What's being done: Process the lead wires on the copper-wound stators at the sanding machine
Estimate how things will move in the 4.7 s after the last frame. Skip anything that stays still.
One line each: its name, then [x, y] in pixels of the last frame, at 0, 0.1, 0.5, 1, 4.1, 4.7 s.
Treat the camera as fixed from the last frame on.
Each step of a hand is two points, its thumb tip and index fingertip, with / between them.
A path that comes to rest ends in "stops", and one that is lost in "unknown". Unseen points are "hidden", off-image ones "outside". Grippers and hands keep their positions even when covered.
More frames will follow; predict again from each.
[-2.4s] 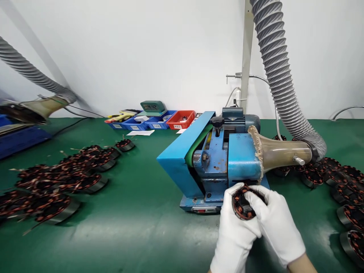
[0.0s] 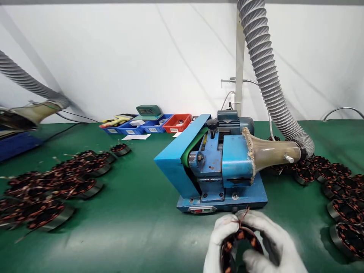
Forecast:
copper-wound stator: [242, 253] [244, 236] [238, 202] [242, 230] [255, 247] [243, 202]
right hand: [245, 241]/[240, 218] [237, 227]/[231, 210] [236, 190]/[229, 188] [241, 211]/[235, 204] [268, 215]/[269, 200] [243, 190]/[236, 189]

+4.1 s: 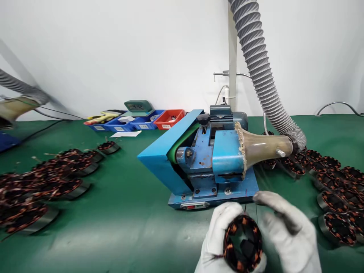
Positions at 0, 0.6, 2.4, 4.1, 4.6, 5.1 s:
copper-wound stator: [243, 243] [234, 198] [239, 255] [232, 248] [237, 254] [233, 248]
left hand: [251, 250]/[240, 212] [229, 181]/[228, 183] [247, 269]/[234, 225] [231, 242]/[230, 218] outside/[228, 216] unknown
right hand: [258, 210]/[259, 195] [234, 186]/[228, 185] [242, 227]/[241, 222] unknown

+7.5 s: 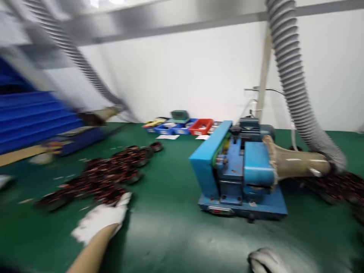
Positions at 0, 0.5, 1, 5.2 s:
copper-wound stator: hidden outside [271, 266] hidden

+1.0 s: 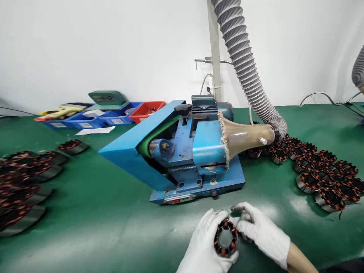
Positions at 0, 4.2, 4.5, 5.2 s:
copper-wound stator: [226, 238] hidden [209, 225] [188, 190]

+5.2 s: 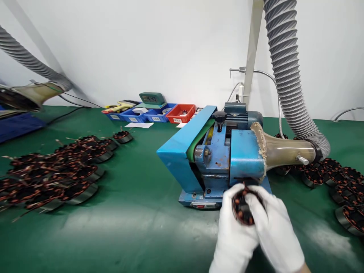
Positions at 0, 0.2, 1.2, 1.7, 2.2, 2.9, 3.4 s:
copper-wound stator: [247, 207] [247, 223] [245, 200] [251, 232] outside [256, 266] [245, 202]
left hand: [256, 207]/[240, 193] [234, 198]/[239, 203] [259, 204]/[241, 186] unknown
right hand: [254, 199]/[242, 197] [252, 212]/[242, 202] [250, 189]/[240, 190] unknown

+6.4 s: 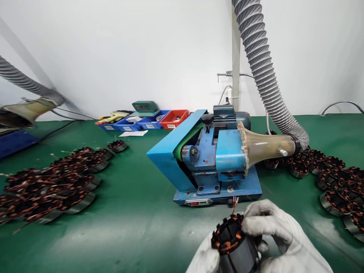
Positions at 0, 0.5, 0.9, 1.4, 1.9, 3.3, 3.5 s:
copper-wound stator: [234, 244] [240, 244] [244, 245] [234, 196] [233, 210] [242, 250] [241, 255]
right hand: outside/[244, 236] [275, 209]/[266, 202] [269, 184]/[265, 183] [232, 184]/[229, 182] [234, 201]/[229, 195] [239, 215]/[242, 217] [266, 187]/[263, 188]

